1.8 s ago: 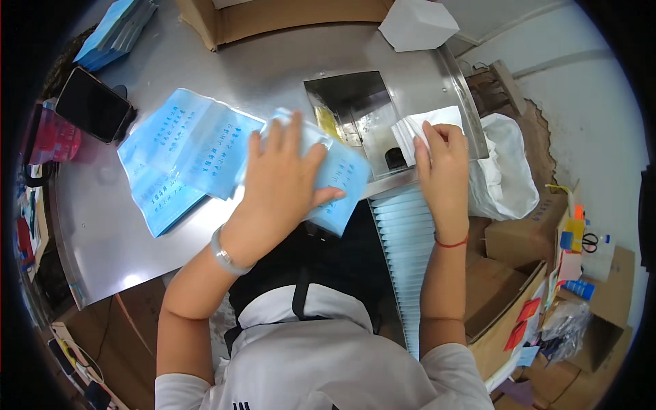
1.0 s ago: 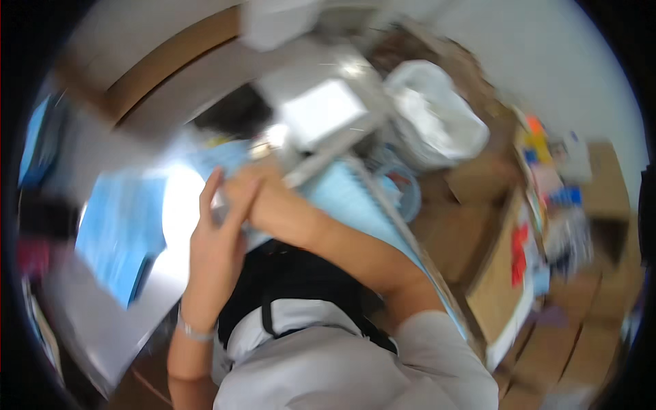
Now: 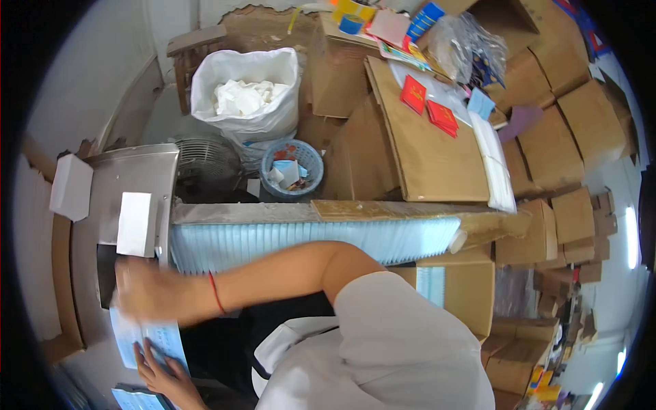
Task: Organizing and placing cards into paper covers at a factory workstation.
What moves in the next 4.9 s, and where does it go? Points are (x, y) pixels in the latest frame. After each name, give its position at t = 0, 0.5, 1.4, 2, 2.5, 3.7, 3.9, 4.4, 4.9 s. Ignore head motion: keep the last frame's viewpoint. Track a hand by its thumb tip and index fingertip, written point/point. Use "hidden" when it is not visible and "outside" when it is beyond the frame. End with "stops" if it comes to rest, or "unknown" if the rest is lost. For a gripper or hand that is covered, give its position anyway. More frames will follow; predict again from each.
blue printed plastic sleeve: (149, 338) (157, 331) (172, 320) (140, 262) (140, 262) hidden hidden hidden hidden
blue printed plastic sleeve: hidden outside outside outside (160, 324) (158, 316) stops
white folded sheet: (131, 313) (149, 329) (187, 331) hidden hidden hidden hidden hidden hidden
white folded sheet: hidden (135, 225) (145, 301) hidden hidden hidden hidden hidden hidden
white folded sheet: hidden hidden hidden hidden (139, 214) (165, 346) (125, 185) hidden hidden
left hand: (157, 354)/(141, 339) (179, 352)/(158, 338) (175, 348)/(154, 337) (159, 392)/(136, 392) (175, 343)/(161, 350) (176, 346)/(146, 329) (180, 340)/(155, 332) (177, 340)/(153, 335) (175, 340)/(152, 336)
right hand: (144, 308)/(146, 300) (145, 258)/(129, 249) (163, 289)/(148, 291) (135, 230)/(131, 223) (152, 224)/(135, 218) (174, 321)/(152, 330) (138, 210)/(114, 191) (153, 229)/(143, 214) (151, 223)/(143, 212)

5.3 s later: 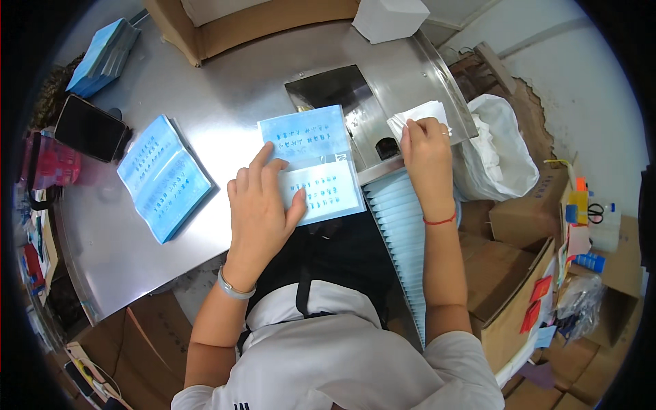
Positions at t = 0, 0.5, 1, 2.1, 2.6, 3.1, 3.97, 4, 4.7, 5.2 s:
blue printed plastic sleeve: (312, 165) (313, 175) (359, 126) hidden hidden hidden hidden hidden hidden hidden
blue printed plastic sleeve: (164, 177) (164, 177) (164, 177) (164, 167) (293, 170) (289, 164) (302, 173) (308, 173) (361, 125) hidden
blue printed plastic sleeve: hidden hidden hidden hidden (165, 174) (165, 174) (165, 174) (165, 174) (166, 170) (290, 169)
white folded sheet: (420, 120) (327, 165) hidden hidden hidden hidden hidden hidden hidden hidden
white folded sheet: hidden hidden hidden (424, 81) (299, 182) hidden hidden hidden hidden hidden
white folded sheet: hidden hidden hidden hidden hidden (420, 87) (308, 182) (323, 166) hidden hidden
white folded sheet: hidden hidden hidden hidden hidden hidden hidden hidden (424, 94) (301, 205)
left hand: (294, 191)/(278, 165) (294, 198)/(314, 159) (161, 179)/(138, 160) (180, 188)/(167, 187) (283, 207)/(274, 175) (305, 189)/(292, 148) (276, 198)/(286, 156) (285, 197)/(300, 157) (167, 187)/(151, 176) (275, 201)/(279, 170)
right hand: (404, 134)/(408, 122) (312, 187)/(305, 170) (404, 132)/(417, 115) (420, 92)/(419, 75) (307, 190)/(288, 180) (406, 102)/(414, 89) (313, 194)/(301, 177) (314, 184)/(306, 170) (409, 111)/(412, 100) (336, 187)/(315, 170)

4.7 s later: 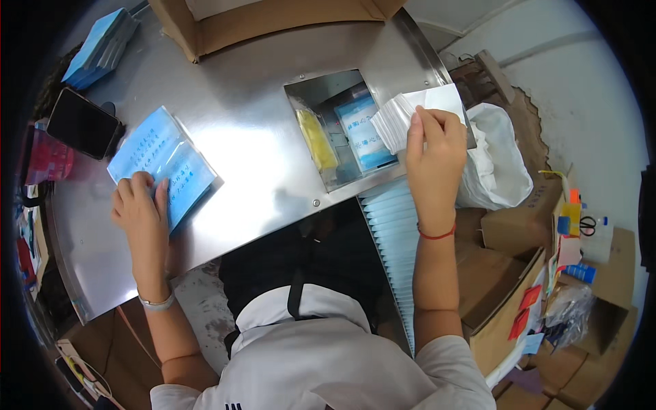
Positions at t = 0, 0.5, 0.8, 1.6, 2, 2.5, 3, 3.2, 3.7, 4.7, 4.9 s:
blue printed plastic sleeve: (162, 166) (290, 172) (283, 167) (296, 168) (348, 135) (348, 135) hidden hidden hidden hidden hidden
blue printed plastic sleeve: hidden (159, 176) (159, 176) (159, 176) (159, 176) (175, 163) (287, 174) (286, 171) (290, 163) (360, 133) (360, 133)
blue printed plastic sleeve: hidden hidden hidden hidden hidden hidden (159, 173) (159, 173) (159, 173) (159, 173) (176, 162)
white folded sheet: (430, 105) (300, 211) (287, 177) hidden hidden hidden hidden hidden hidden hidden hidden
white folded sheet: hidden hidden hidden hidden hidden (434, 110) (295, 174) (289, 159) hidden hidden hidden
left hand: (162, 184)/(146, 172) (272, 204)/(278, 173) (286, 207)/(285, 185) (277, 194)/(296, 147) (252, 204)/(244, 171) (191, 176)/(173, 176) (269, 207)/(267, 174) (280, 206)/(296, 177) (301, 194)/(280, 159) (155, 182)/(138, 169) (201, 177)/(186, 170)
right hand: (414, 121)/(418, 110) (336, 194)/(316, 176) (320, 169)/(298, 153) (305, 202)/(292, 185) (387, 119)/(390, 112) (419, 124)/(422, 106) (296, 192)/(283, 174) (352, 150)/(342, 131) (421, 123)/(422, 110) (412, 119)/(416, 112) (413, 129)/(418, 115)

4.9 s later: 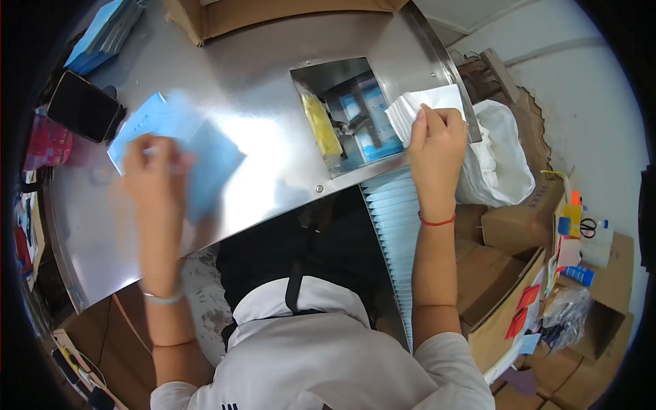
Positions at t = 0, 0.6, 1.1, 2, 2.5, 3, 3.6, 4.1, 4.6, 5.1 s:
blue printed plastic sleeve: (169, 149) (303, 161) (301, 161) (279, 152) (302, 160) (348, 124) (348, 124) hidden hidden hidden
blue printed plastic sleeve: hidden (154, 158) (154, 158) (154, 158) (154, 158) (154, 158) (302, 166) (302, 167) (302, 158) (310, 154)
white folded sheet: hidden hidden hidden (428, 102) (330, 150) hidden hidden hidden hidden hidden
white folded sheet: hidden hidden hidden hidden hidden hidden (425, 109) (342, 153) (298, 144) (324, 183)
left hand: (195, 165)/(180, 157) (304, 187)/(292, 171) (298, 191)/(292, 174) (288, 189)/(293, 155) (275, 196)/(289, 157) (196, 174)/(174, 146) (305, 188)/(290, 174) (282, 192)/(280, 168) (282, 188)/(295, 161) (289, 186)/(289, 152)
right hand: (415, 118)/(419, 104) (418, 115)/(422, 102) (418, 117)/(421, 105) (416, 121)/(420, 108) (360, 170)/(348, 142) (373, 112)/(375, 107) (411, 123)/(418, 110) (368, 169)/(362, 144) (410, 124)/(408, 110) (399, 154)/(391, 128)

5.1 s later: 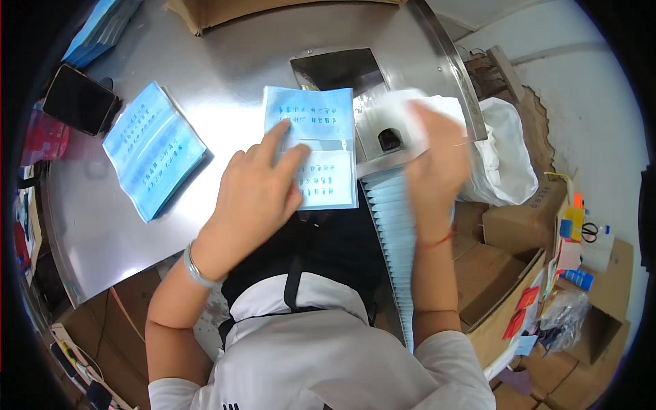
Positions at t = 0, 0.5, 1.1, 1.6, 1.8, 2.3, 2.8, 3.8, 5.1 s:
blue printed plastic sleeve: (311, 148) (336, 114) (376, 125) hidden hidden hidden hidden hidden hidden
blue printed plastic sleeve: (153, 150) (153, 150) (317, 154) (297, 142) (289, 139) (313, 154) (366, 112) hidden hidden
blue printed plastic sleeve: hidden hidden (151, 153) (151, 153) (151, 153) (151, 153) (151, 149) (294, 152) (374, 103)
white folded sheet: hidden hidden (436, 112) (298, 135) hidden hidden hidden hidden hidden
white folded sheet: hidden hidden hidden hidden (429, 112) (293, 189) hidden hidden hidden
left hand: (289, 180)/(289, 145) (254, 189)/(238, 134) (310, 188)/(304, 164) (283, 180)/(281, 149) (320, 165)/(304, 130) (275, 178)/(294, 137) (160, 157)/(139, 142) (282, 185)/(280, 161) outside
right hand: (402, 150)/(394, 122) (360, 102)/(365, 102) (430, 132)/(425, 110) (369, 138)/(359, 119) (407, 124)/(413, 110) (312, 195)/(302, 172) (397, 107)/(398, 102) (365, 138)/(356, 125) outside/(375, 1)

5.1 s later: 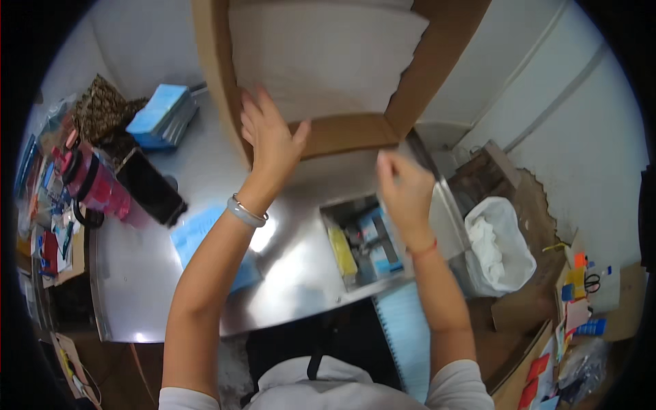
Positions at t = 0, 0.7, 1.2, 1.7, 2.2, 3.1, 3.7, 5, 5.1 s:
long stack of white folded sheets: (323, 36) (326, 28) (324, 28) (344, 40) (438, 237) (439, 245) (452, 250) (433, 240) (433, 240)
short stack of white folded sheets: hidden hidden hidden hidden hidden hidden (430, 187) (421, 162) (421, 162)
left hand: (310, 126)/(268, 84) (285, 35)/(238, 10) (290, 39)/(235, 8) (291, 54)/(230, 17) (396, 199)/(393, 159) (388, 151)/(366, 141) (425, 235)/(412, 197) (241, 266)/(232, 236) (241, 266)/(231, 233)
right hand: (378, 161)/(379, 159) (380, 40)/(416, 33) (385, 40)/(410, 31) (411, 76)/(444, 66) (464, 292)/(476, 281) (461, 289)/(482, 282) (457, 281)/(481, 274) (420, 251)/(431, 235) (423, 243)/(431, 230)

